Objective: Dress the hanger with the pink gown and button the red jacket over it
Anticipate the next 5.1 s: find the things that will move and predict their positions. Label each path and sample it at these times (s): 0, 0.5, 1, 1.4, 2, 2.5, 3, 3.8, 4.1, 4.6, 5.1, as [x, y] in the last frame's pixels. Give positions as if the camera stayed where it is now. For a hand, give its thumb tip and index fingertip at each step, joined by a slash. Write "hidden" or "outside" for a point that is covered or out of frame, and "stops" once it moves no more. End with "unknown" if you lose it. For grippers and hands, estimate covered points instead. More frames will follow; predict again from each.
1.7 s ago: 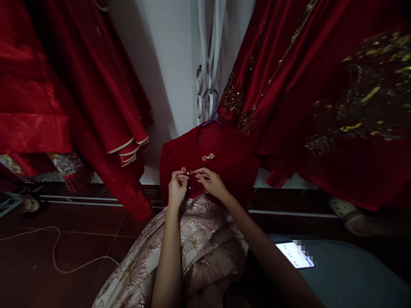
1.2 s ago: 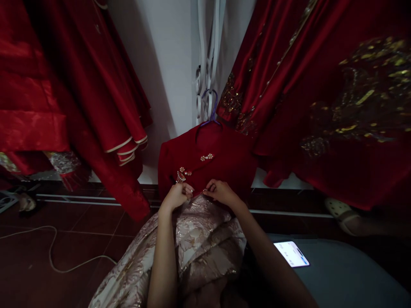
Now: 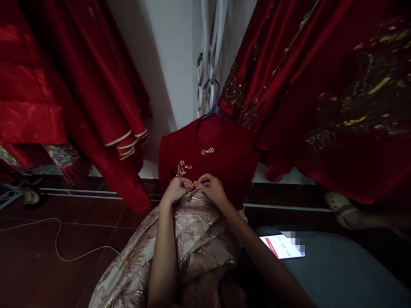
left hand: [190, 191]/[193, 187] [191, 188]/[193, 186] [185, 189]/[189, 183] [190, 190]/[191, 186] [193, 188]/[191, 187] [191, 192]/[191, 187] [187, 170]/[188, 166] [187, 167]/[189, 164] [187, 168]/[189, 163] [211, 154]/[210, 152] [212, 152]/[214, 152]
right hand: [198, 184]/[199, 183] [196, 185]/[197, 183] [201, 181]/[199, 180] [208, 176]/[206, 175] [198, 188]/[198, 186] [197, 188]/[198, 187] [206, 190]/[206, 190] [204, 195]/[204, 195] [205, 198]/[204, 197] [219, 202]/[218, 202] [226, 178]/[223, 176]

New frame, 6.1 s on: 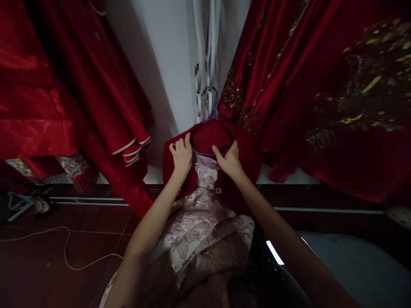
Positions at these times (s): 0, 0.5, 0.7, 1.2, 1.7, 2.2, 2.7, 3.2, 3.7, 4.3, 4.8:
red jacket with gold clasps: [213, 154] [215, 144] [214, 145] [176, 181] stops
pink brocade gown: [198, 238] [198, 238] [198, 238] [200, 225] [201, 227] [203, 231] [201, 229] [201, 230] [204, 229] stops
left hand: [188, 149]/[189, 136] [173, 146]/[174, 136] [167, 146]/[169, 142] [179, 144]/[182, 143] [169, 151]/[169, 153] [209, 166]/[208, 166] [209, 171]/[209, 170] [209, 171]/[210, 170] [214, 169]/[215, 172] [171, 151]/[173, 151] [162, 156]/[164, 155]
right hand: [213, 145]/[230, 138] [244, 134]/[252, 134] [252, 130]/[256, 140] [254, 138]/[252, 138] [271, 147]/[270, 147] [253, 154]/[250, 154] [279, 153]/[277, 151] [278, 151]/[279, 151] [263, 136]/[261, 134] [253, 132]/[251, 132] [254, 131]/[252, 131]

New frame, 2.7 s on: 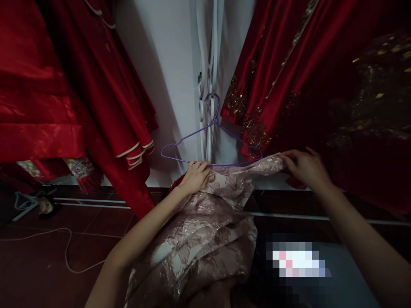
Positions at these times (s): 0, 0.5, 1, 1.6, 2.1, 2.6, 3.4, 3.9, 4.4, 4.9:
red jacket with gold clasps: [177, 183] [177, 183] [177, 183] [177, 183] [177, 183] [177, 183] [168, 179] [191, 174] [184, 167] [191, 161]
left hand: [211, 176]/[212, 175] [211, 176]/[212, 175] [216, 174]/[217, 176] [174, 155]/[176, 155] [165, 160]/[167, 158] [184, 145]/[185, 145] [171, 154]/[169, 155] [206, 127]/[204, 126] [194, 136]/[192, 138] [191, 143]/[193, 139]
right hand: [281, 158]/[280, 156] [281, 157]/[281, 156] [265, 141]/[263, 139] [255, 137]/[253, 138] [256, 136]/[255, 137] [252, 139]/[252, 140] [251, 139]/[251, 141] [248, 144]/[249, 148] [208, 149]/[209, 148] unknown

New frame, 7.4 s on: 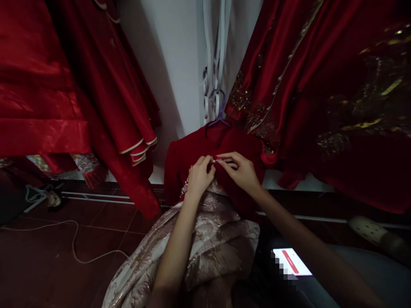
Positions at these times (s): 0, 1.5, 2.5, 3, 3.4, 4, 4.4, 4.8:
left hand: [214, 166]/[216, 164] [213, 183]/[217, 173] [195, 175]/[194, 168] [196, 174]/[195, 169] [194, 175]/[194, 171] [190, 186]/[187, 178] [193, 186]/[192, 185] [182, 178]/[182, 177]
right hand: [222, 162]/[218, 157] [233, 186]/[235, 177] [202, 170]/[203, 162] [201, 171]/[200, 164] [203, 172]/[201, 167] [207, 195]/[206, 190] [207, 197]/[206, 193] [207, 200]/[207, 196]

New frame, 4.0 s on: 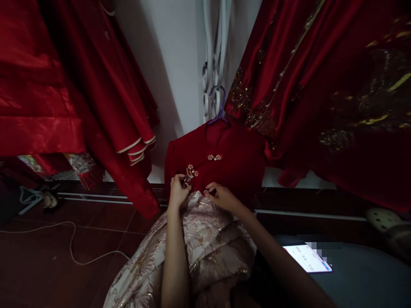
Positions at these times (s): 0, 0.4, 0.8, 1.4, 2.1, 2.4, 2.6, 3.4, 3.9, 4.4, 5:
left hand: [189, 186]/[186, 177] [192, 186]/[191, 185] [181, 177]/[181, 176] [188, 187]/[187, 182] [192, 181]/[189, 182] [210, 201]/[209, 191] [203, 192]/[204, 187] [205, 189]/[204, 187] [205, 189]/[206, 187] stops
right hand: [207, 194]/[205, 190] [207, 197]/[206, 193] [207, 200]/[207, 195] [211, 194]/[212, 191] [221, 185]/[220, 181] [222, 179]/[221, 175] [217, 189]/[216, 186] [210, 187]/[210, 184] [211, 186]/[211, 183] stops

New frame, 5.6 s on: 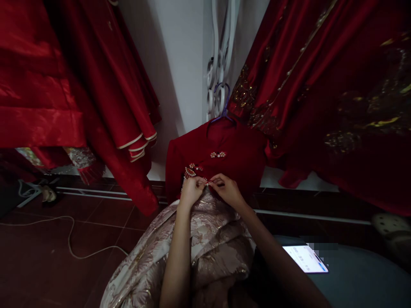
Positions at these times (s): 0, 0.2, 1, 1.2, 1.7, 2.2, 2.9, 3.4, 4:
left hand: [205, 185]/[208, 184] [204, 185]/[208, 184] [208, 190]/[208, 186] [207, 190]/[206, 187] [207, 188]/[206, 187] [208, 188]/[207, 187] [205, 178]/[204, 179] [193, 172]/[196, 172] [196, 174]/[197, 173]
right hand: [212, 183]/[211, 181] [211, 184]/[211, 182] [220, 181]/[219, 179] [215, 188]/[213, 185] [212, 188]/[213, 185] [215, 189]/[213, 186] [218, 187]/[217, 183] [223, 192]/[223, 189] [219, 196]/[219, 194]

